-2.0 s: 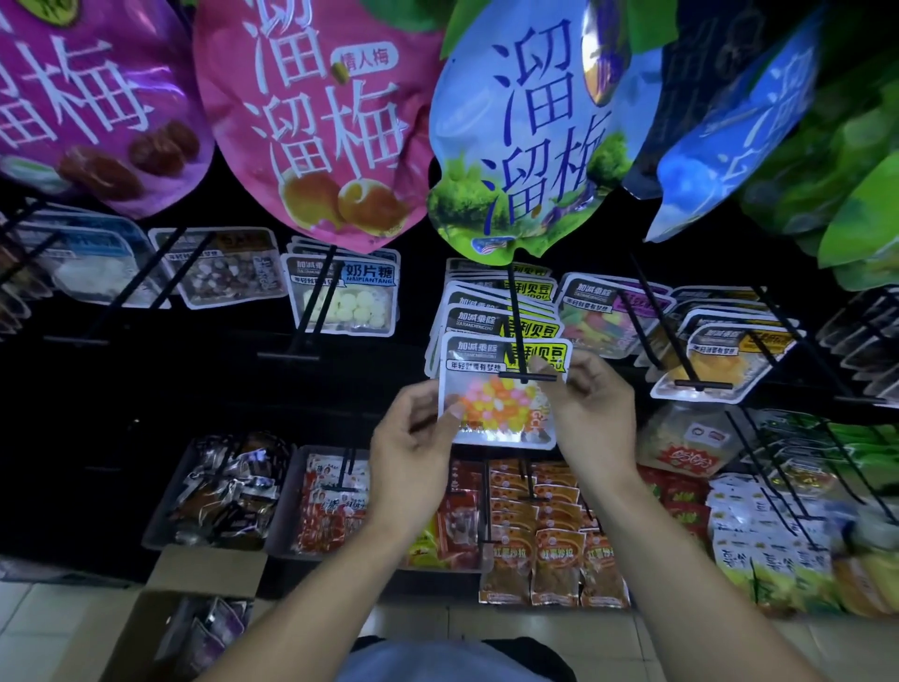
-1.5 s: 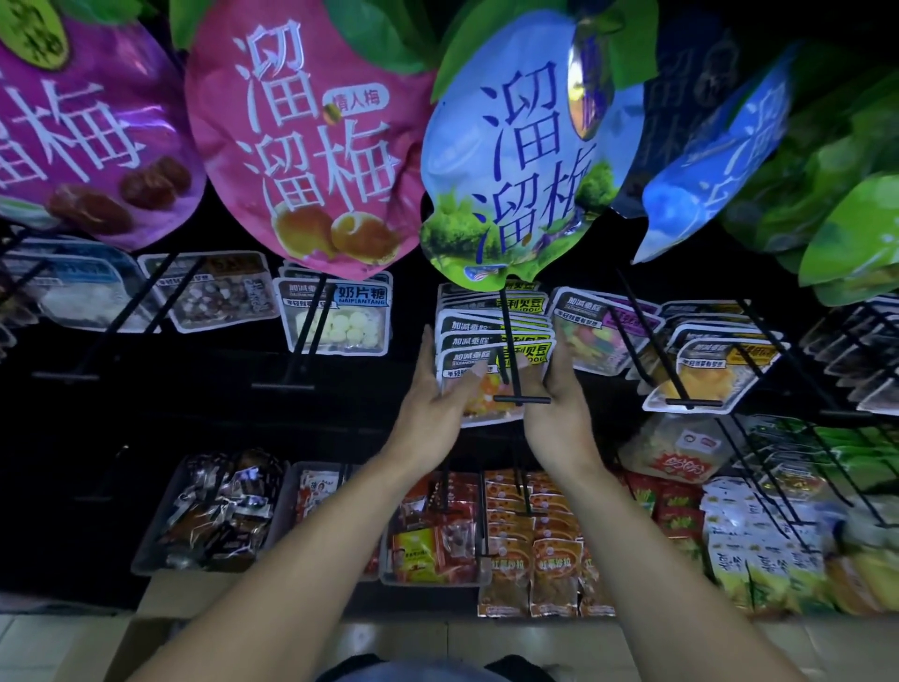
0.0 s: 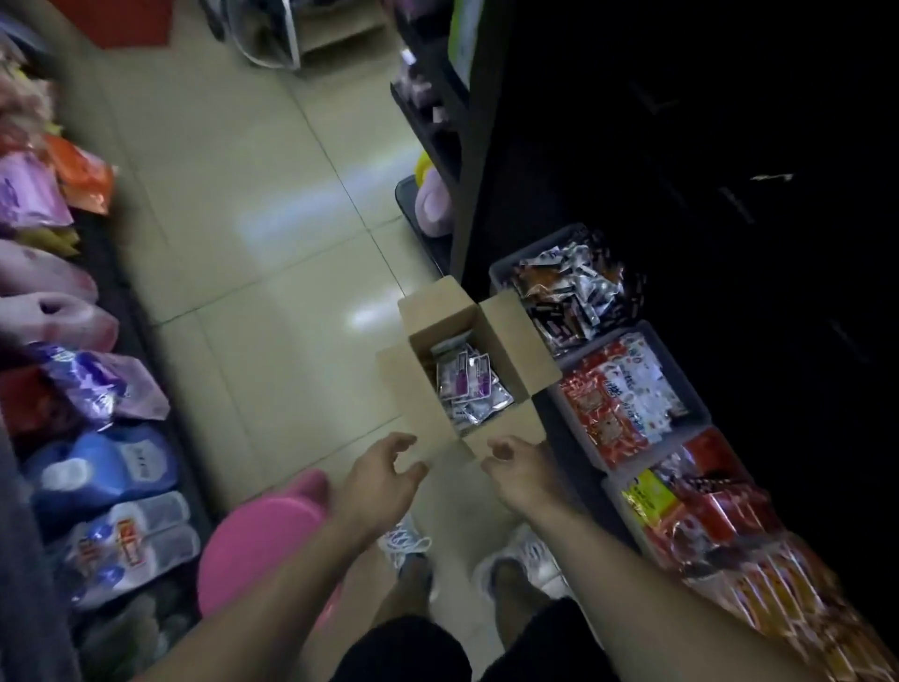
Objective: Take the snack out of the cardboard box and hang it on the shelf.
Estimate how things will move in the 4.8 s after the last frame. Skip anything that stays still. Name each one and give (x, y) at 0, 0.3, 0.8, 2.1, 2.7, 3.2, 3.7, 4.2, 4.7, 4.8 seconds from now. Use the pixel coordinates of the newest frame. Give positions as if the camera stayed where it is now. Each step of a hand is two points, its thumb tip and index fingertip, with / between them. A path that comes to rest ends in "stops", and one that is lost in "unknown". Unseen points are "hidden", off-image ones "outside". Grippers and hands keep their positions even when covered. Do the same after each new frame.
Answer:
jelly bean packet with yellow label: hidden hidden hidden hidden hidden hidden hidden (461, 351) (715, 579) (798, 653)
silver candy packet with purple label: hidden hidden hidden hidden hidden (452, 373) (448, 366) (535, 384) (838, 510) outside
silver candy packet with purple label: hidden hidden hidden (407, 379) (403, 378) (401, 367) (397, 369) (397, 311) (661, 391) (796, 481)
silver candy packet with purple label: hidden hidden hidden (403, 351) (392, 350) (385, 342) (379, 343) (398, 247) (765, 221) outside
left hand: (429, 460)/(418, 438) (446, 390)/(431, 361) (440, 390)/(426, 354) (416, 387)/(415, 372) (412, 385)/(408, 373) (410, 374)/(404, 364) (407, 377)/(400, 366) (412, 342)/(417, 321) outside/(743, 345) unknown
right hand: (483, 459)/(483, 444) (464, 390)/(482, 381) (467, 378)/(488, 369) (470, 365)/(471, 358) (468, 386)/(468, 380) (441, 368)/(462, 366) (451, 360)/(457, 361) (538, 342)/(526, 329) outside/(893, 432) outside

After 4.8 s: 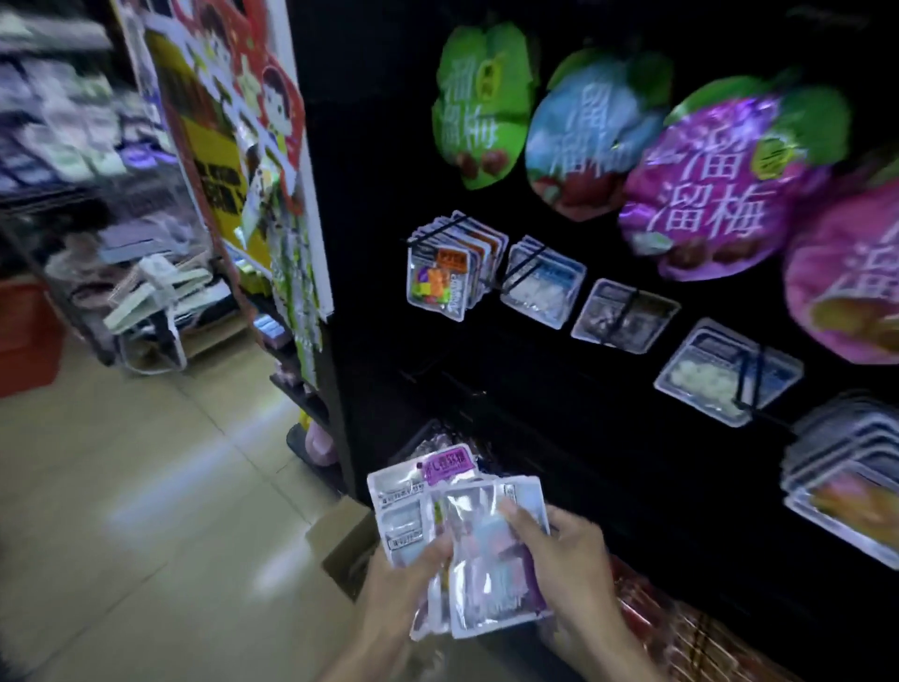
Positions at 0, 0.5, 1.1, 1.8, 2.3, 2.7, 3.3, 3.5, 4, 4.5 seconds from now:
jelly bean packet with yellow label: (494, 612) outside outside outside (774, 648) (779, 624) outside outside outside outside
silver candy packet with purple label: (494, 555) outside outside outside outside outside outside outside outside (751, 651)
silver candy packet with purple label: (407, 534) (636, 652) outside outside (778, 679) (766, 658) outside outside (708, 647) (663, 601)
silver candy packet with purple label: (421, 478) (647, 588) outside outside (828, 608) (805, 585) (866, 618) (852, 621) (759, 600) (701, 547)
left hand: (474, 537)/(451, 513) outside/(672, 650) outside outside/(879, 624) (830, 678)/(764, 565) (805, 637)/(741, 548) outside/(838, 590) outside/(807, 580) outside/(722, 589) (725, 623)/(650, 524)
right hand: (499, 500)/(500, 533) (885, 667)/outside outside outside outside outside outside outside outside outside

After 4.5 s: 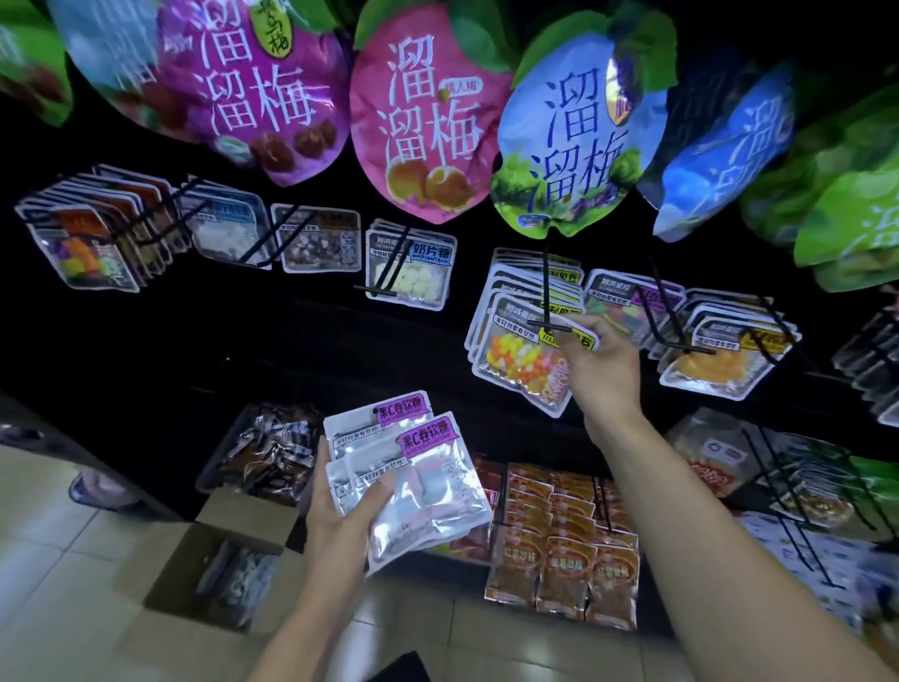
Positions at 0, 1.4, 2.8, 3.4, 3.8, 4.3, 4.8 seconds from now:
silver candy packet with purple label: (424, 489) (649, 531) (683, 471) (896, 448) outside outside outside
silver candy packet with purple label: (348, 485) (566, 500) (548, 609) (828, 581) (864, 545) (847, 508) (806, 490)
silver candy packet with purple label: (377, 425) (602, 446) (510, 517) (794, 493) (833, 461) (824, 431) (791, 410)
left hand: (397, 478)/(337, 424) (604, 487)/(545, 420) (520, 577)/(482, 544) (802, 554)/(788, 526) (820, 510)/(840, 495) (807, 476)/(829, 455) (782, 464)/(768, 433)
right hand: (563, 324)/(559, 316) (672, 508)/(682, 516) (710, 458)/(713, 466) outside outside outside outside

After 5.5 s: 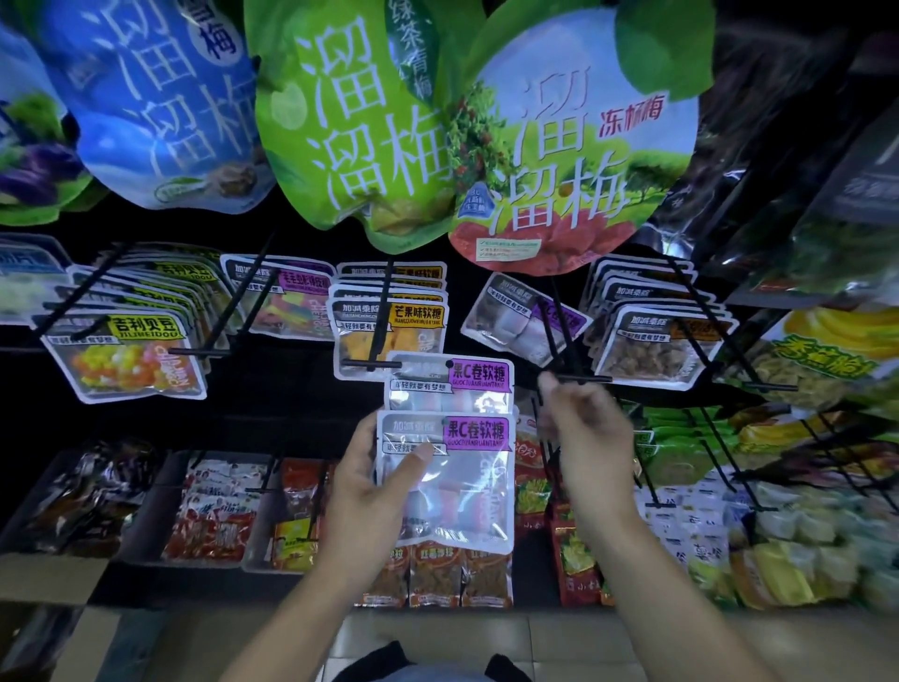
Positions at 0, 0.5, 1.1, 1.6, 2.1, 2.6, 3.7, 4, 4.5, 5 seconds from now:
silver candy packet with purple label: (447, 480) (487, 485) (554, 434) (571, 420) (575, 416) (545, 348) (551, 310) stops
silver candy packet with purple label: (449, 387) (467, 399) (419, 443) (437, 441) (426, 443) (430, 433) (558, 407) (560, 407) (548, 353) (557, 324)
silver candy packet with purple label: hidden hidden (432, 513) (445, 513) (431, 515) (437, 507) (430, 446) (425, 446) (433, 448) (538, 428)
left hand: (424, 449)/(417, 414) (454, 459)/(435, 439) (384, 462)/(349, 429) (403, 459)/(386, 436) (395, 463)/(368, 428) (398, 455)/(372, 421) (414, 445)/(397, 418) (407, 447)/(390, 420) (413, 450)/(397, 423) (504, 426)/(499, 390)
right hand: (543, 387)/(544, 401) (516, 478)/(518, 473) (585, 412)/(590, 426) (604, 402)/(609, 412) (611, 400)/(620, 408) (576, 345)/(577, 353) (595, 395)/(597, 391) (602, 394)/(610, 393) (581, 339)/(591, 339) (562, 395)/(576, 403)

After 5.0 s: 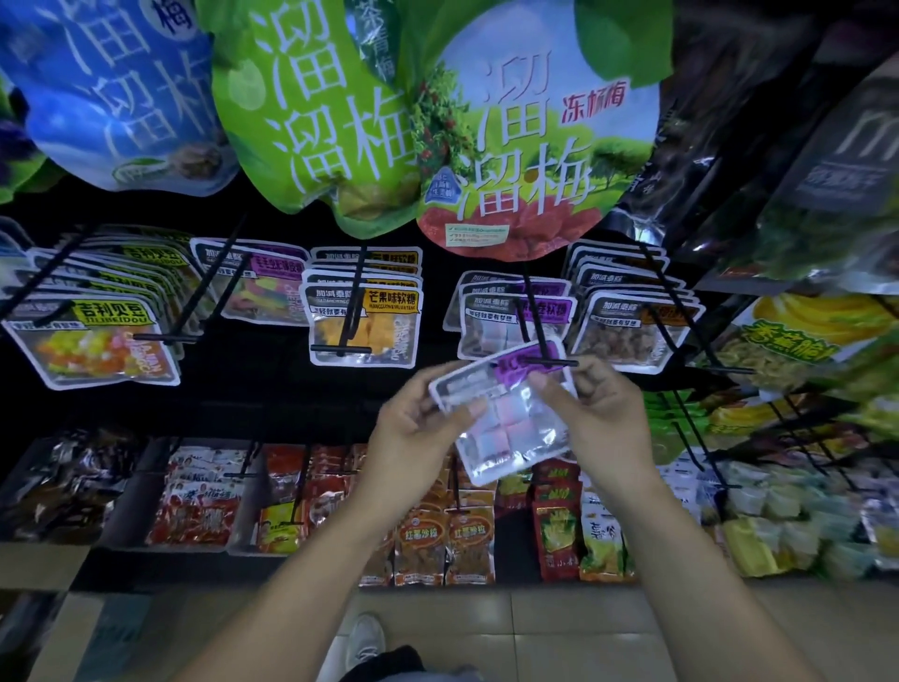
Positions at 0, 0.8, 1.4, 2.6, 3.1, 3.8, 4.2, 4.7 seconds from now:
silver candy packet with purple label: (508, 411) (521, 369) (513, 330) hidden hidden hidden hidden hidden
blue shark gummy bag: hidden hidden hidden (40, 635) (40, 635) (40, 635) (35, 635) outside
left hand: (476, 409)/(472, 374) (482, 370)/(468, 337) (494, 348)/(444, 279) outside outside outside stops
right hand: (533, 379)/(545, 386) (554, 345)/(561, 357) (544, 327)/(561, 322) outside outside (66, 670)/(45, 639) (71, 649)/(45, 640) outside

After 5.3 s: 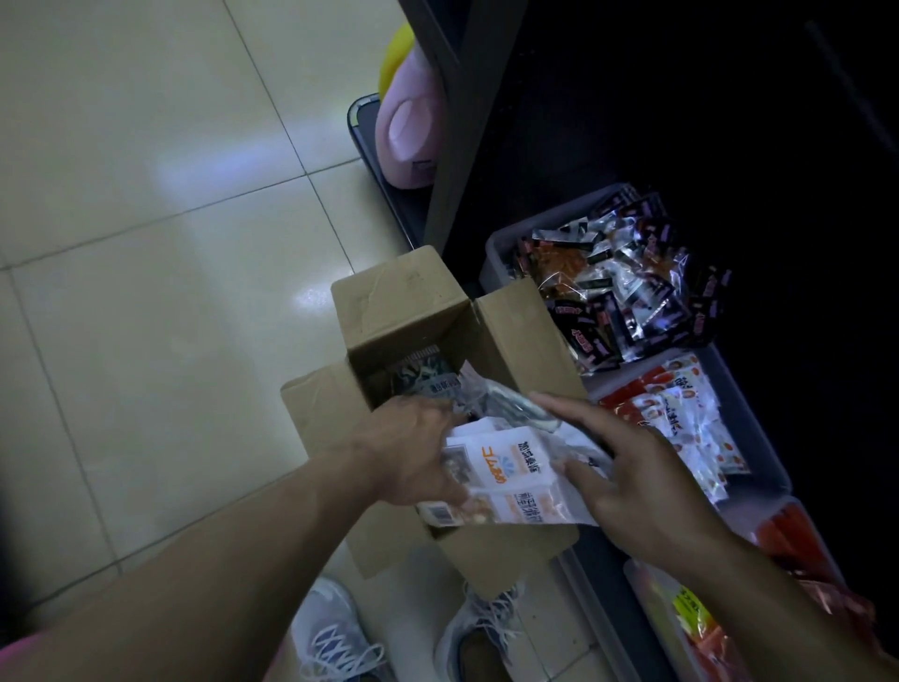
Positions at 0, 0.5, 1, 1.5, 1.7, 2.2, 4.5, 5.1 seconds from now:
blue shark gummy bag: (523, 408) (755, 262) hidden hidden hidden hidden hidden hidden
blue shark gummy bag: hidden (615, 388) hidden hidden hidden hidden outside hidden
white and orange gummy bags: (499, 475) (473, 456) hidden hidden hidden hidden hidden hidden
left hand: (474, 496)/(465, 444) (457, 510)/(448, 441) unknown
right hand: (555, 457)/(531, 395) (746, 334)/(766, 300) unknown

